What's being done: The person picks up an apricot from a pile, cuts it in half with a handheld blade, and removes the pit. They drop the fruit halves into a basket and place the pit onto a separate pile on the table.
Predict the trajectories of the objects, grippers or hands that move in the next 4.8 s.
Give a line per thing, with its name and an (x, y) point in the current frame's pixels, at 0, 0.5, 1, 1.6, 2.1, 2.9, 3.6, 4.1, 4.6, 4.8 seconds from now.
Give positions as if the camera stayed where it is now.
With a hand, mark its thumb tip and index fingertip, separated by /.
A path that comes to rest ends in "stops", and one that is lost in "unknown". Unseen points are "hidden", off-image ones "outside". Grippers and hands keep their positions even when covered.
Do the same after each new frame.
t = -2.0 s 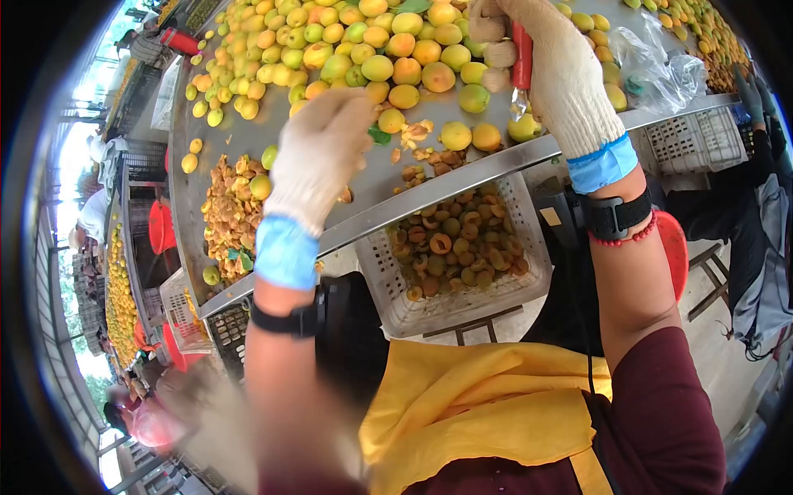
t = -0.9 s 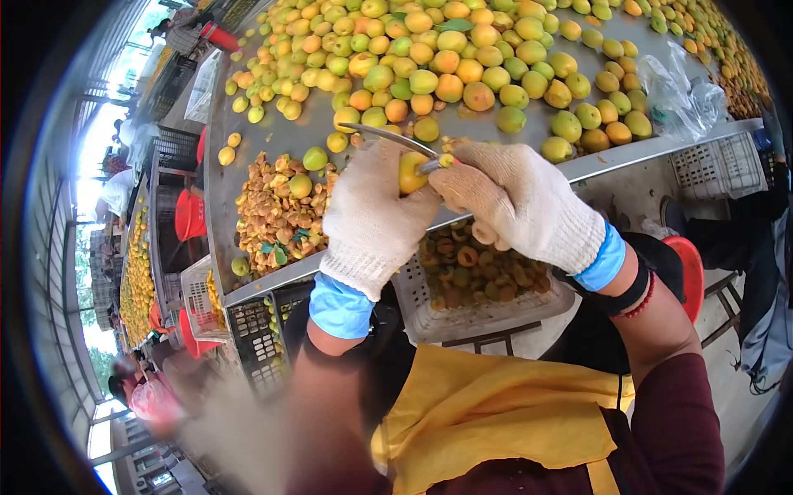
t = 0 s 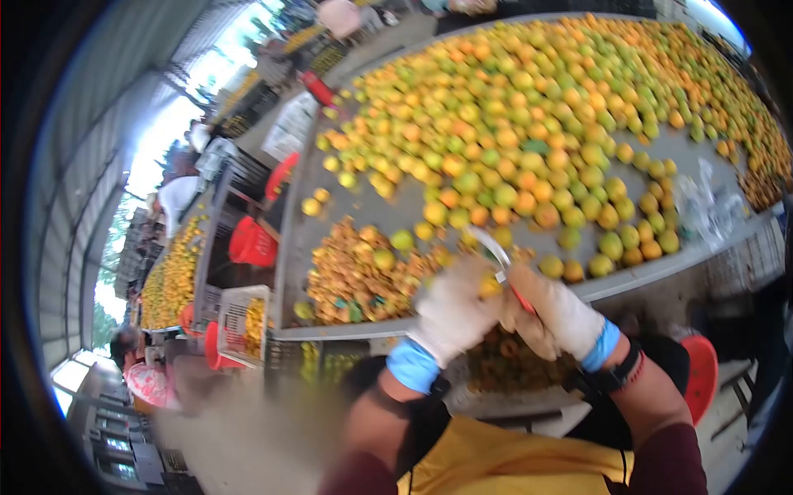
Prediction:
curved knife with red handle: (506, 270) (510, 272) (510, 276) (508, 283) (518, 282) (509, 272) (508, 283) (528, 275) (563, 233) (557, 239)
yellow-orange apricot: (491, 287) (470, 265) (481, 257) (479, 257) (494, 259) (495, 258) (489, 254) (485, 257) (516, 268) (527, 282)
left hand: (494, 288)/(491, 264) (482, 282)/(483, 229) (480, 270)/(484, 224) (486, 267)/(488, 228) (489, 267)/(498, 228) (499, 261)/(500, 231) (476, 249)/(497, 231) (490, 269)/(492, 245) (502, 268)/(515, 258) (513, 285)/(526, 273)
right hand: (522, 266)/(516, 324) (511, 297)/(507, 305) (507, 297)/(508, 312) (502, 311)/(502, 322) (505, 308)/(499, 311) (505, 303)/(511, 301) (504, 307)/(506, 269) (514, 301)/(503, 316) (552, 241)/(546, 240) (551, 255)/(545, 257)

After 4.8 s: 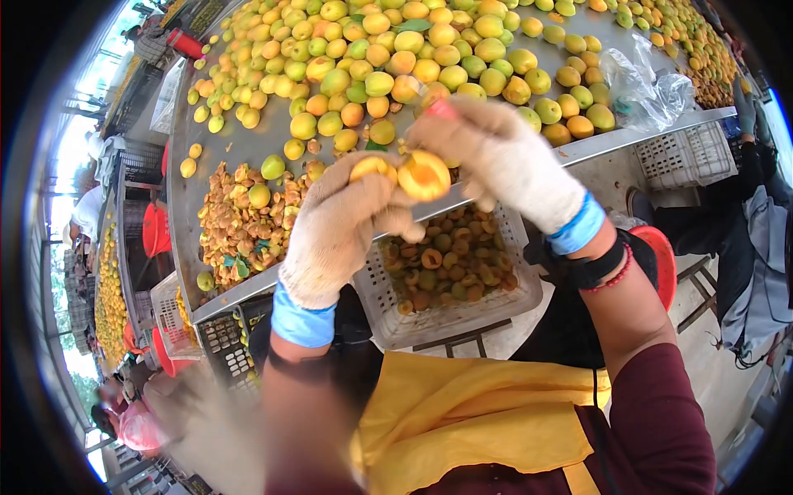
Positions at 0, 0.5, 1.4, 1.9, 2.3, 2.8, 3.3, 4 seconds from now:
curved knife with red handle: (436, 105) (566, 32) (413, 160) (419, 155) (394, 188) (387, 191) (402, 169) (382, 200)
orange and green apricot: (434, 96) (434, 96) (363, 148) (363, 159) (344, 169) (341, 173) (330, 166) (326, 171)
left hand: (382, 182)/(403, 163) (425, 92)/(414, 63) (334, 158)/(376, 114) (380, 184)/(343, 117) (358, 197)/(349, 127) (310, 182)/(355, 135) (343, 191)/(341, 118) (322, 175)/(333, 136)
right hand: (426, 126)/(427, 136) (560, 36)/(526, 62) (416, 178)/(419, 196) (425, 180)/(409, 205) (402, 209)/(421, 244) (397, 201)/(418, 259) (416, 195)/(412, 242) (385, 220)/(386, 255)

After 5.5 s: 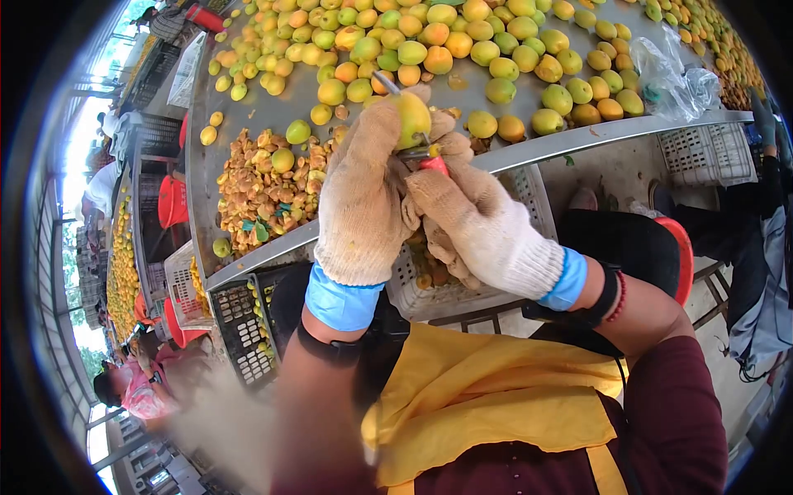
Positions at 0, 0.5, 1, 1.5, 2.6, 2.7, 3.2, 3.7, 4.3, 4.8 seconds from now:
curved knife with red handle: (424, 146) (410, 160) (419, 155) (421, 162) (411, 156) (411, 155) (408, 165) (481, 84) (426, 108) (430, 121)
orange and green apricot: (408, 120) (389, 119) (385, 125) (392, 138) (383, 127) (385, 131) (378, 134) (351, 138) (413, 163) (418, 174)
left hand: (368, 105)/(425, 99) (338, 103)/(422, 99) (354, 105)/(403, 103) (348, 118)/(405, 115) (346, 101)/(402, 107) (345, 108)/(402, 107) (331, 116)/(417, 100) (354, 133)/(360, 108) (452, 174)/(420, 115) (394, 156)/(394, 120)
right hand: (417, 186)/(411, 207) (401, 192)/(398, 207) (418, 186)/(435, 208) (421, 192)/(425, 188) (406, 190)/(424, 218) (404, 176)/(425, 181) (402, 192)/(411, 217) (457, 137)/(452, 166) (433, 133)/(435, 178) (434, 139)/(418, 191)

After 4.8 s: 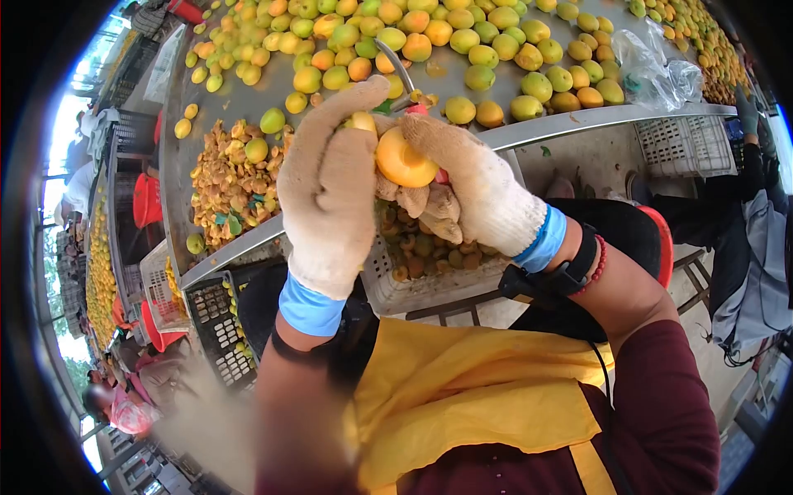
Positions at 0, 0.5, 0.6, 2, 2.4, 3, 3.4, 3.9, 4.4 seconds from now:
curved knife with red handle: (410, 98) (479, 50) (434, 103) (473, 63) (479, 121) outside (406, 80) outside (393, 51)
orange and green apricot: (396, 152) (344, 131) (353, 133) (346, 140) (423, 153) (413, 137) (395, 122) (369, 107) (383, 149)
left hand: (372, 134)/(373, 98) (363, 131)/(369, 89) (378, 136)/(362, 83) (315, 120)/(369, 89) (380, 105)/(448, 133) (393, 117)/(392, 96) (353, 89)/(368, 87) (325, 73)/(395, 101) (359, 105)/(389, 141)
right hand: (414, 115)/(397, 171) (450, 73)/(443, 105) (413, 113)/(425, 144) (463, 64)/(461, 137) outside outside outside/(420, 19) outside (387, 72)/(400, 63)

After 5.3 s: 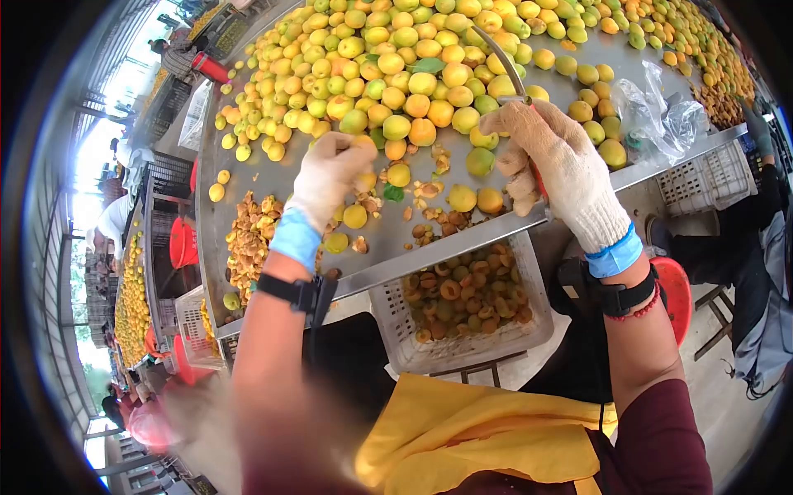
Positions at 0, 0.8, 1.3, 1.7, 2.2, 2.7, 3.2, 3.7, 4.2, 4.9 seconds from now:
curved knife with red handle: (522, 98) (394, 243) (395, 234) (386, 239) (368, 236) (358, 236) (371, 251) (366, 264) (370, 255) (372, 241)
small orange apricot: (363, 147) (346, 234) (342, 241) (350, 249) (351, 252) (355, 245) (293, 230) (316, 242) (333, 233) (346, 219)
left hand: (371, 152)/(362, 150) (362, 257)/(328, 190) (346, 264)/(336, 209) (359, 268)/(352, 215) (349, 265)/(345, 224) (346, 254)/(367, 215) (279, 247)/(301, 181) (298, 254)/(331, 198) (303, 239)/(349, 201) (323, 227)/(350, 195)
right hand: (507, 111)/(495, 133) (386, 263)/(415, 282) (383, 261)/(412, 270) (378, 271)/(409, 266) (358, 262)/(382, 288) (385, 231)/(385, 309) (368, 280)/(381, 297) (358, 293)/(374, 295) (358, 286)/(373, 279) (362, 265)/(377, 266)

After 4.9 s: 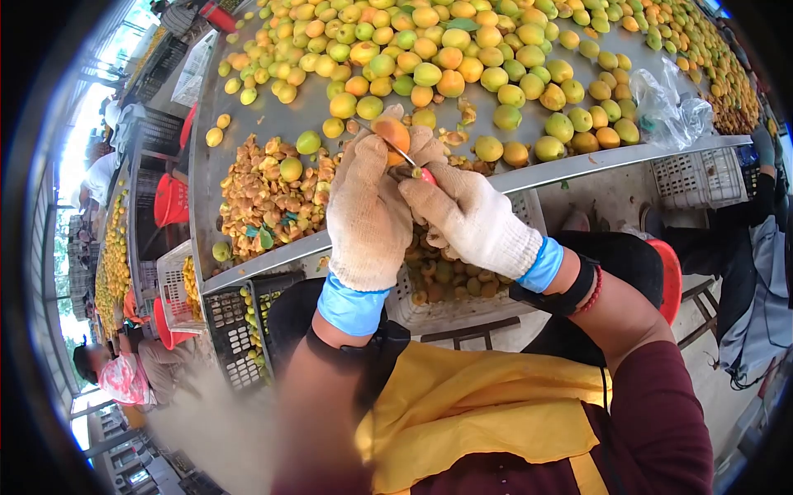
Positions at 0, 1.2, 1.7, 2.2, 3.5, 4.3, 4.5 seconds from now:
curved knife with red handle: (414, 167) (546, 78) (575, 73) (554, 75) (459, 151) (444, 177) (446, 178)
small orange apricot: (390, 140) (444, 207) hidden hidden hidden hidden hidden
yellow apricot: hidden hidden hidden (414, 62) (426, 155) (394, 134) (394, 140)
left hand: (366, 143)/(395, 118) (408, 156)/(419, 174) (435, 96)/(409, 90) (443, 92)/(415, 79) (427, 174)/(426, 123) (393, 137)/(401, 97) (406, 148)/(394, 100)
right hand: (406, 188)/(412, 198) (542, 82)/(515, 128) (573, 78)/(546, 124) (550, 79)/(528, 135) (456, 163)/(452, 195) (439, 198)/(432, 212) (443, 195)/(432, 217)

